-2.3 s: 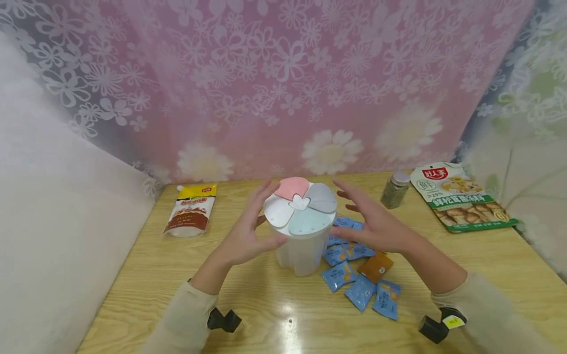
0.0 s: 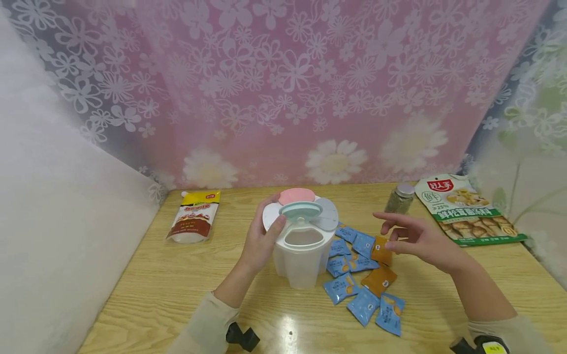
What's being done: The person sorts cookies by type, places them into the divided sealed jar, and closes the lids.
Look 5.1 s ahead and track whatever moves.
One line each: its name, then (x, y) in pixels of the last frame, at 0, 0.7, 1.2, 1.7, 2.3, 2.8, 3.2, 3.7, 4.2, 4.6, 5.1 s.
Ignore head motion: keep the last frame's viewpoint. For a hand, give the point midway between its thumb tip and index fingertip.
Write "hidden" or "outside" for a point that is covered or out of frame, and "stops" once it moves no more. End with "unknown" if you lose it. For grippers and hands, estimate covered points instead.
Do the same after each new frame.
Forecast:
orange cookie packet: (382, 251) (382, 251) (383, 249) (385, 250) (387, 245) (380, 232) (360, 222) (325, 221) hidden hidden hidden
right hand: (386, 229) (389, 240) (390, 245) (394, 244) (395, 234) (393, 223) (376, 212) (342, 210) (321, 229) (328, 227) (352, 229)

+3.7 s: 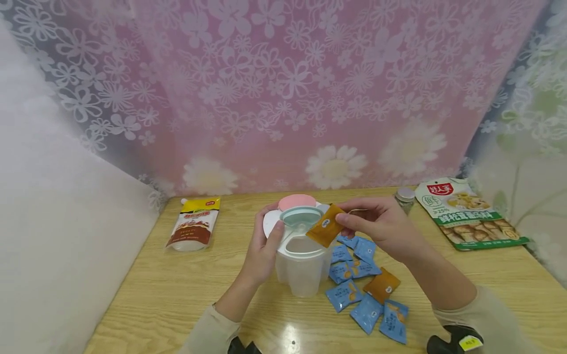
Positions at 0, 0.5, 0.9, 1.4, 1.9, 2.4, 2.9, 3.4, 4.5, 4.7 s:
orange cookie packet: (382, 285) (382, 285) (382, 285) (382, 285) (382, 285) (382, 285) (380, 286) (380, 286) (388, 259) (385, 259)
right hand: (344, 215) (323, 234) (329, 232) (354, 234) (377, 252) (387, 261) (392, 271) (389, 276) (395, 255) (392, 253)

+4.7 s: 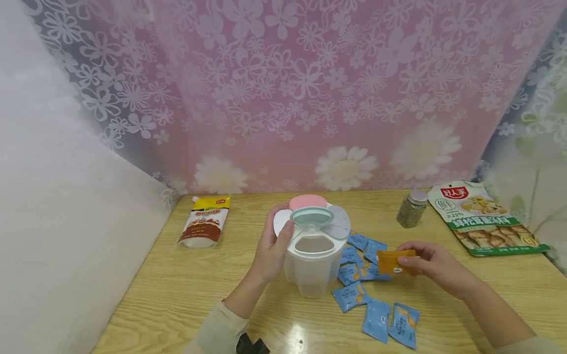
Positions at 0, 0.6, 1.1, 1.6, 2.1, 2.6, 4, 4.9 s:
orange cookie packet: (395, 262) (393, 246) (366, 231) (334, 228) (324, 228) hidden hidden hidden
left hand: (296, 213) (296, 213) (296, 213) (296, 214) (296, 213) (296, 213) (304, 227) (296, 215)
right hand: (403, 256) (403, 242) (379, 225) (351, 222) (340, 223) (338, 231) (337, 224) (344, 229)

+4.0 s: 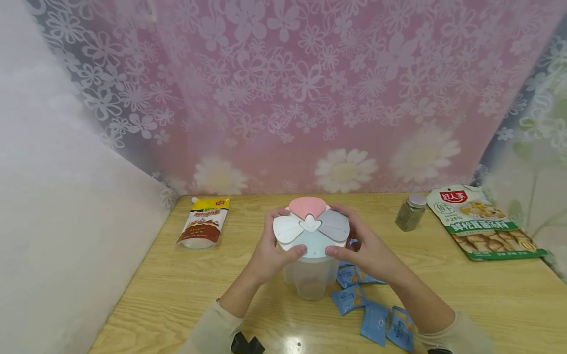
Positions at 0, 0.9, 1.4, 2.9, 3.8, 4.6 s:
left hand: (303, 228) (295, 216) (289, 213) (301, 223) (296, 215) (296, 216)
right hand: (336, 226) (344, 231) (343, 226) (336, 230) (348, 227) (374, 242)

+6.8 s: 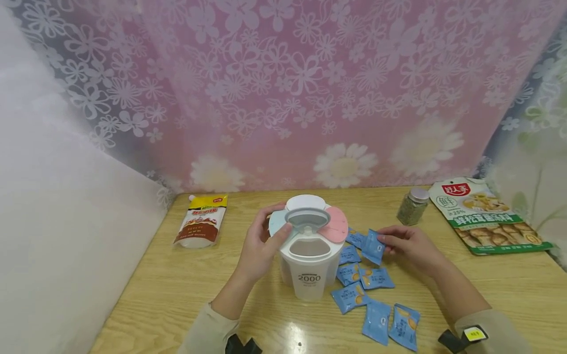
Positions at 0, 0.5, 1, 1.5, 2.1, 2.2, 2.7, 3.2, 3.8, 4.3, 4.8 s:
blue cookie packet: (374, 247) (375, 240) (375, 237) (358, 230) (316, 229) (314, 233) (315, 241) hidden hidden hidden hidden
right hand: (382, 236) (385, 228) (387, 224) (371, 215) (335, 218) (331, 222) (332, 233) (340, 233) (370, 236) (381, 245) (382, 249)

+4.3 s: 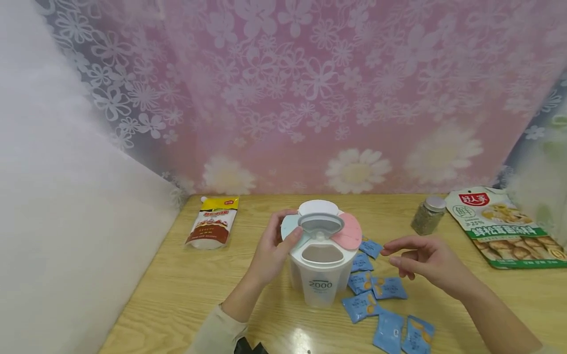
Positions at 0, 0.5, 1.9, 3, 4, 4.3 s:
blue cookie packet: (389, 288) (389, 288) (396, 285) (390, 259) (332, 236) (323, 248)
right hand: (395, 253) (396, 257) (396, 273) (405, 251) (358, 234) (347, 246)

